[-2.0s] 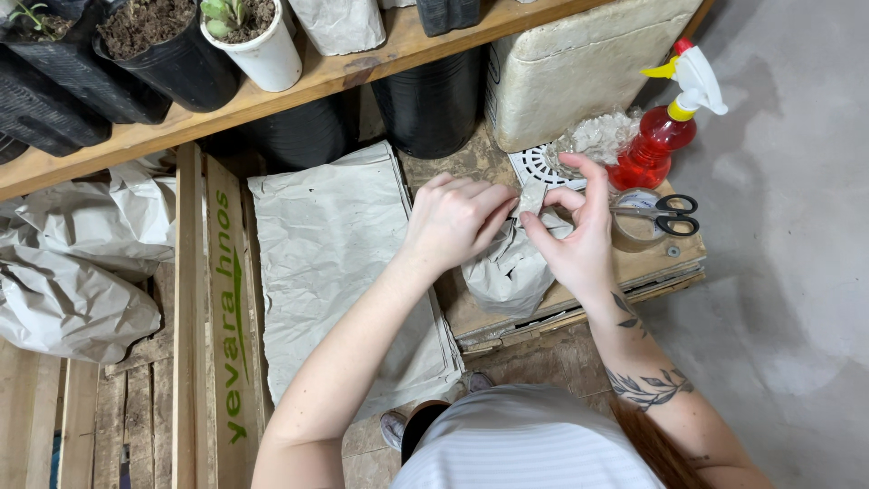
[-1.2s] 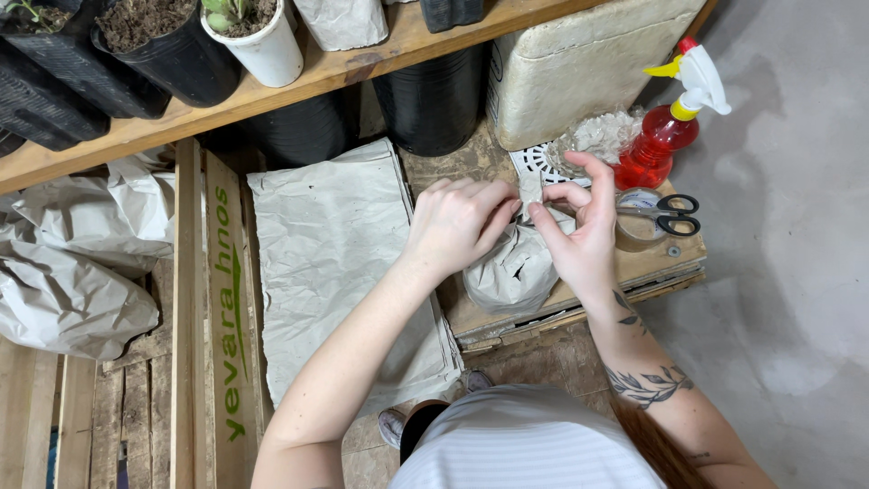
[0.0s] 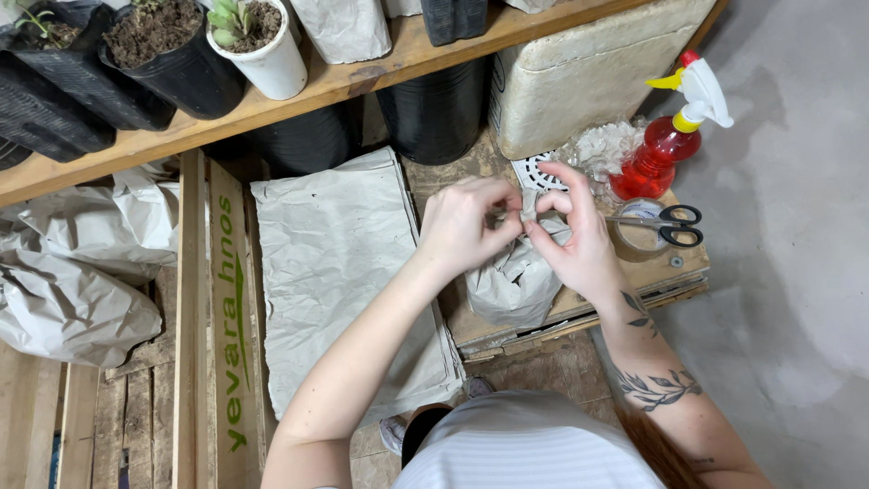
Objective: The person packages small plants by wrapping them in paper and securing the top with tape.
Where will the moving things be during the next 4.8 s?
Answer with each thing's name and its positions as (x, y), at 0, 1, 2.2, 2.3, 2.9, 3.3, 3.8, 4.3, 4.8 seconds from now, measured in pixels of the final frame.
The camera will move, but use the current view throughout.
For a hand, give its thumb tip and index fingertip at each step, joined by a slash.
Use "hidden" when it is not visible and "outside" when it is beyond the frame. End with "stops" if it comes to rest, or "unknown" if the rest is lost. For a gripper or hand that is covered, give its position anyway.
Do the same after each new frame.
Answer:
left hand: (519, 216)/(512, 211) (530, 217)/(515, 215) (519, 196)/(523, 196) (521, 198)/(524, 197) (517, 202)/(523, 203) (518, 220)/(520, 198) (502, 225)/(540, 187) (484, 249)/(494, 203) (504, 296)/(475, 217)
right hand: (533, 227)/(544, 161) (537, 225)/(563, 154) (541, 227)/(569, 157) (543, 227)/(569, 159) (529, 227)/(575, 157) (548, 223)/(572, 160) (539, 329)/(599, 242) (569, 261)/(553, 226) (564, 217)/(529, 211)

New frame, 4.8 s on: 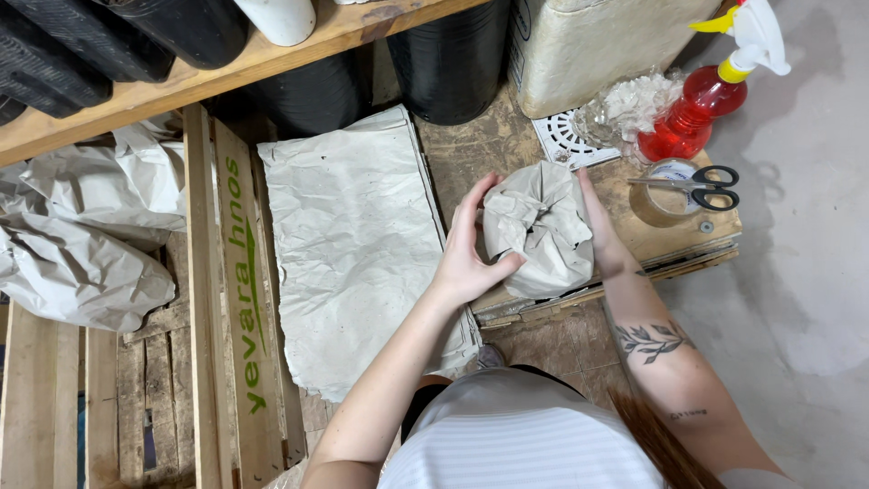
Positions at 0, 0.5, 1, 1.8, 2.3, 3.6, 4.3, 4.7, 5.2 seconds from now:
left hand: (519, 256)/(489, 173) (518, 249)/(494, 193) (526, 236)/(526, 231) (510, 238)/(516, 233) (520, 232)/(511, 223) (513, 236)/(495, 222) (529, 234)/(507, 231) (522, 232)/(518, 232) (530, 229)/(517, 227)
right hand: (584, 172)/(546, 167) (560, 263)/(572, 227) (547, 239)/(547, 234) (549, 233)/(552, 231) (548, 234)/(551, 230) (530, 233)/(544, 229) (540, 233)/(541, 233) (537, 228)/(535, 229) (550, 226)/(547, 232)

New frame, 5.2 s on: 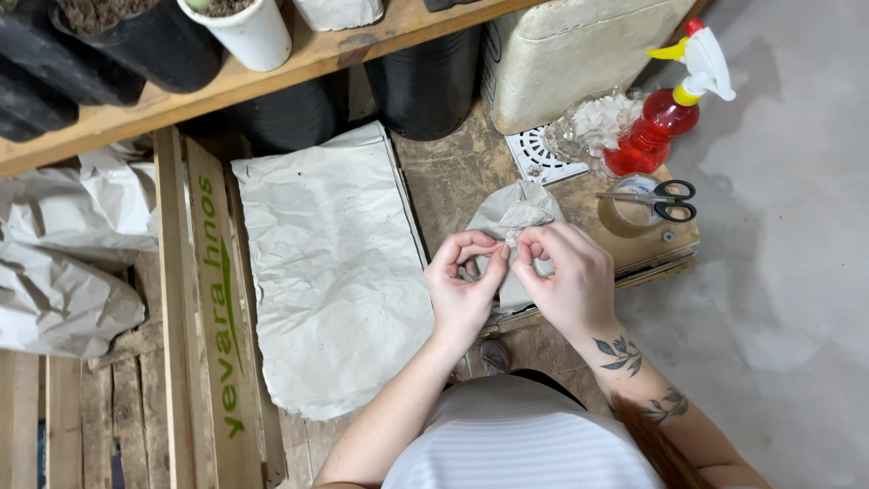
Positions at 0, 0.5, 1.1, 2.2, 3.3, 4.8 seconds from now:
paper-wrapped potted plant: (517, 242) (529, 250) (523, 246) (529, 250) stops
left hand: (507, 247)/(494, 246) (515, 245)/(496, 234) (513, 249)/(476, 244) (514, 250)/(519, 233) (516, 240)/(515, 242) (507, 247)/(507, 249)
right hand: (526, 244)/(523, 250) (536, 240)/(533, 246) (540, 243)/(544, 251) (533, 249)/(553, 214) (521, 250)/(539, 193) (520, 258)/(530, 218)

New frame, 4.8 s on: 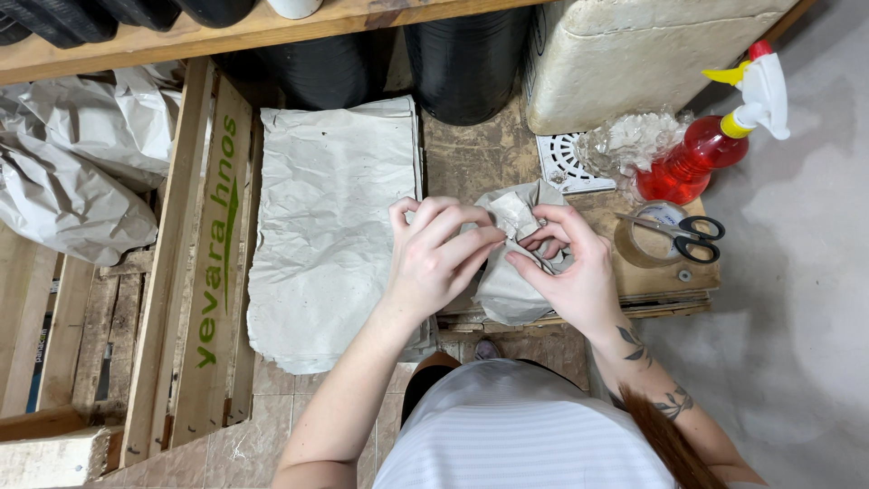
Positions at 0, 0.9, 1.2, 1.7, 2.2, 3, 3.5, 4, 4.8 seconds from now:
piece of clear tape: hidden hidden hidden hidden hidden (529, 241) (522, 240) (511, 248) (501, 245)
left hand: (495, 239)/(497, 241) (504, 240)/(504, 243) (508, 239)/(509, 238) (513, 239)/(516, 236) (520, 234)/(523, 232) (520, 247)/(525, 239) (509, 239)/(513, 235) (496, 241)/(495, 235) (484, 242)/(482, 241)
right hand: (514, 256)/(533, 216) (515, 244)/(536, 203) (523, 245)/(543, 209) (523, 243)/(534, 223) (527, 244)/(533, 223) (538, 224)/(530, 228) (542, 222)/(534, 224) (546, 216)/(537, 218) (531, 232)/(533, 222)

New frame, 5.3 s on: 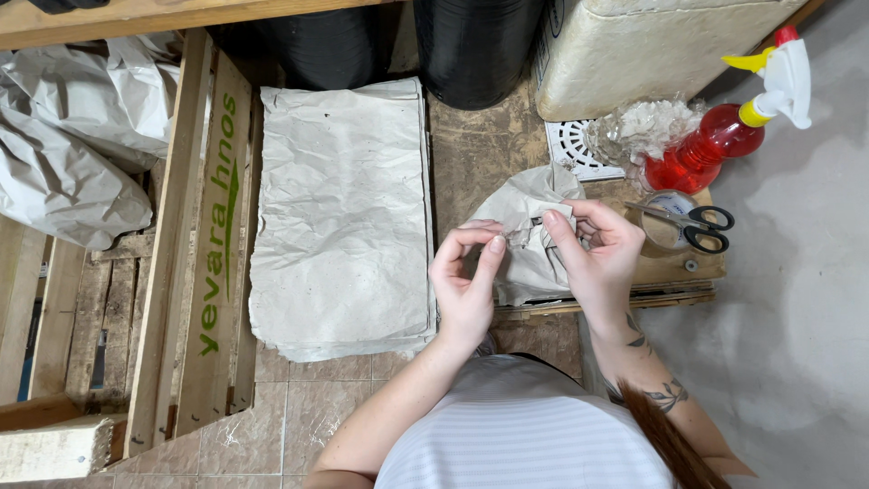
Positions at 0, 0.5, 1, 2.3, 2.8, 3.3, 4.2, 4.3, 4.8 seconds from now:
piece of clear tape: (520, 236) (529, 239) (532, 237) (524, 222) (523, 216) (542, 222) (589, 214) (612, 199) hidden
left hand: (500, 237)/(499, 236) (507, 260)/(506, 261) (523, 237)/(524, 232) (516, 222)/(521, 171) (514, 211)/(504, 209) (513, 215)/(510, 192) (521, 244)/(519, 235) (516, 243)/(519, 229) (475, 251)/(474, 235)
right hand: (549, 210)/(555, 204) (555, 208)/(560, 202) (545, 216)/(570, 191) (532, 210)/(529, 219) (534, 198)/(532, 210) (548, 205)/(544, 215) (573, 217)/(577, 211) (604, 204)/(610, 195) (645, 103)/(645, 124)

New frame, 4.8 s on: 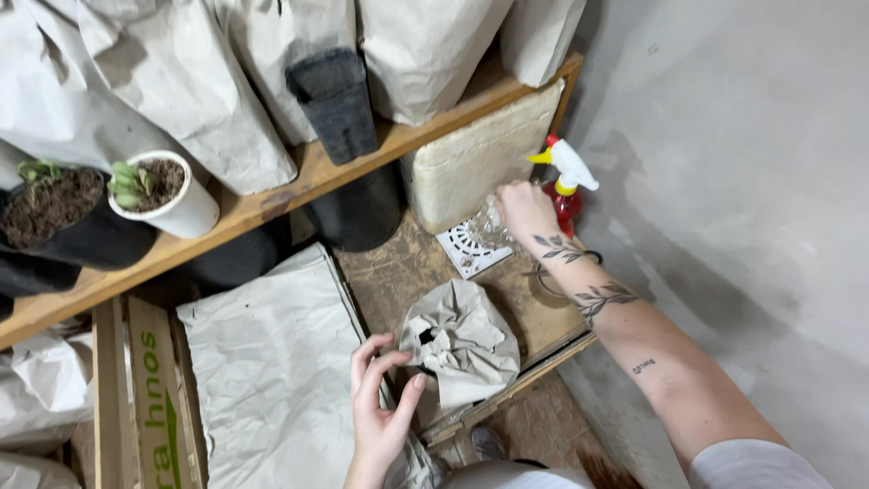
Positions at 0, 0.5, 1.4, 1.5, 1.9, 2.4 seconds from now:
left hand: (417, 375)/(410, 361) (420, 373)/(406, 361) (428, 386)/(408, 377) (419, 384)/(405, 376) (428, 365)/(382, 325) (395, 328)/(401, 309)
right hand: (498, 197)/(506, 210) (512, 204)/(506, 206) (497, 213)/(500, 211) (500, 217)/(500, 211) (485, 319)/(484, 298) (501, 342)/(512, 306)

